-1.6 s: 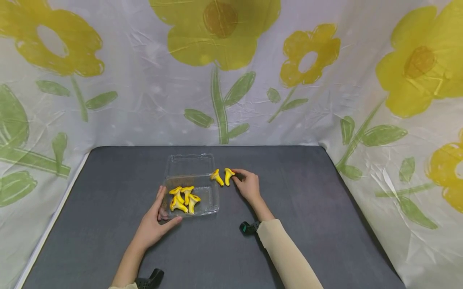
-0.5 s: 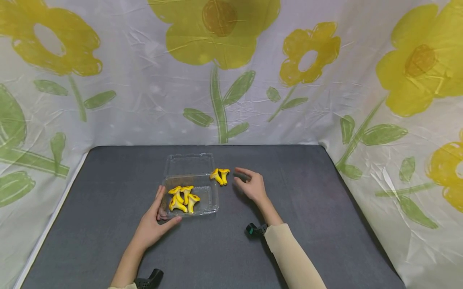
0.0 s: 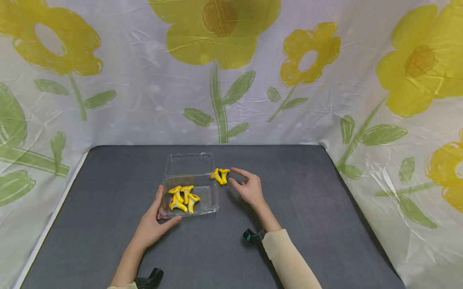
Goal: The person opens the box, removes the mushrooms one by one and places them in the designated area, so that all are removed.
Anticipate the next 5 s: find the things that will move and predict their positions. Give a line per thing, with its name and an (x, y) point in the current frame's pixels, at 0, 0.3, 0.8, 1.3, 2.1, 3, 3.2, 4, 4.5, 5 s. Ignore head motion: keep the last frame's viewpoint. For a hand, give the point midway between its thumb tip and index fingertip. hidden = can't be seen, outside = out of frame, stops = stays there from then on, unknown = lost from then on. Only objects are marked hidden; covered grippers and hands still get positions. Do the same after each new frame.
pale yellow chanterelle mushroom: (192, 201) (192, 201) (192, 201) (192, 201) (192, 201) (191, 201) (191, 201) (193, 197) (195, 194) (205, 187)
right hand: (226, 174) (220, 176) (205, 181) (196, 185) (192, 193) (192, 198) (192, 196) (193, 192) (196, 189) (206, 183)

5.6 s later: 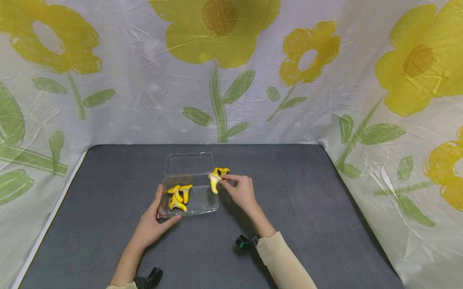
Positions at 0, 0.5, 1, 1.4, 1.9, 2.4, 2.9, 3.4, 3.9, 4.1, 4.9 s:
pale yellow chanterelle mushroom: (213, 181) (222, 179) (234, 174) (238, 172) (234, 174) stops
right hand: (215, 179) (223, 176) (234, 172) (238, 171) (235, 171) (234, 173) (235, 173) (236, 173) (239, 170) (236, 166) (197, 172)

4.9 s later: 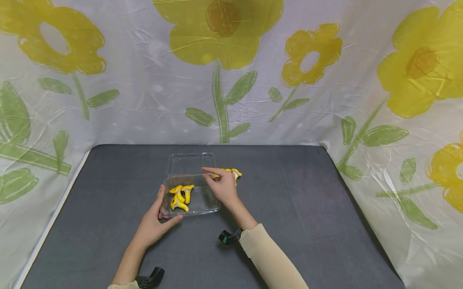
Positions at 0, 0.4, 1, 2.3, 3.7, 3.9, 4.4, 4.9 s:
yellow chanterelle mushroom: (188, 192) (188, 192) (188, 192) (189, 193) (197, 183) (201, 183) (212, 177) (227, 182)
right hand: (199, 172) (189, 179) (187, 183) (187, 187) (197, 178) (201, 177) (214, 173) (227, 178)

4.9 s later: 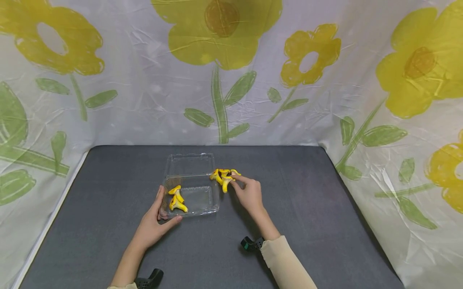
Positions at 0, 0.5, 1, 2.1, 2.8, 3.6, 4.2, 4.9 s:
yellow chanterelle mushroom: (226, 183) (220, 192) stops
right hand: (226, 178) (220, 187) (219, 189) (220, 190) (225, 185) (203, 173) (175, 188) (171, 199)

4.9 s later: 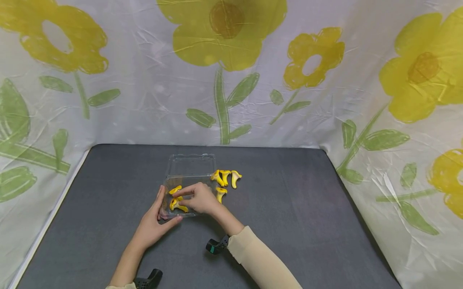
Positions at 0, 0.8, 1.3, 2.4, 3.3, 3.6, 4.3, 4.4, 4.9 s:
yellow chanterelle mushroom: (178, 206) (177, 209) (178, 207) (203, 189) (234, 188) (232, 195) stops
right hand: (172, 199) (173, 202) (173, 200) (203, 184) (234, 184) (232, 190) (229, 191) stops

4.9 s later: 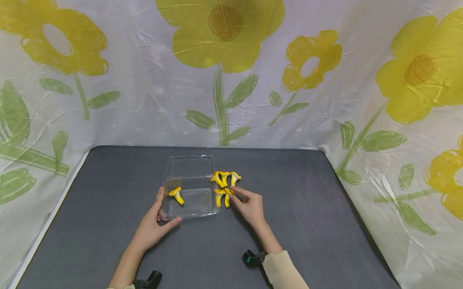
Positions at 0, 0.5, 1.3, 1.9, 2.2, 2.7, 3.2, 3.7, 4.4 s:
yellow chanterelle mushroom: (176, 194) (176, 194) (176, 194) (176, 195) (176, 197) (177, 198) (177, 190) (183, 185) (216, 180)
right hand: (226, 191) (212, 183) (179, 182) (171, 191) (172, 191) (172, 191) (174, 184) (180, 180) (214, 176)

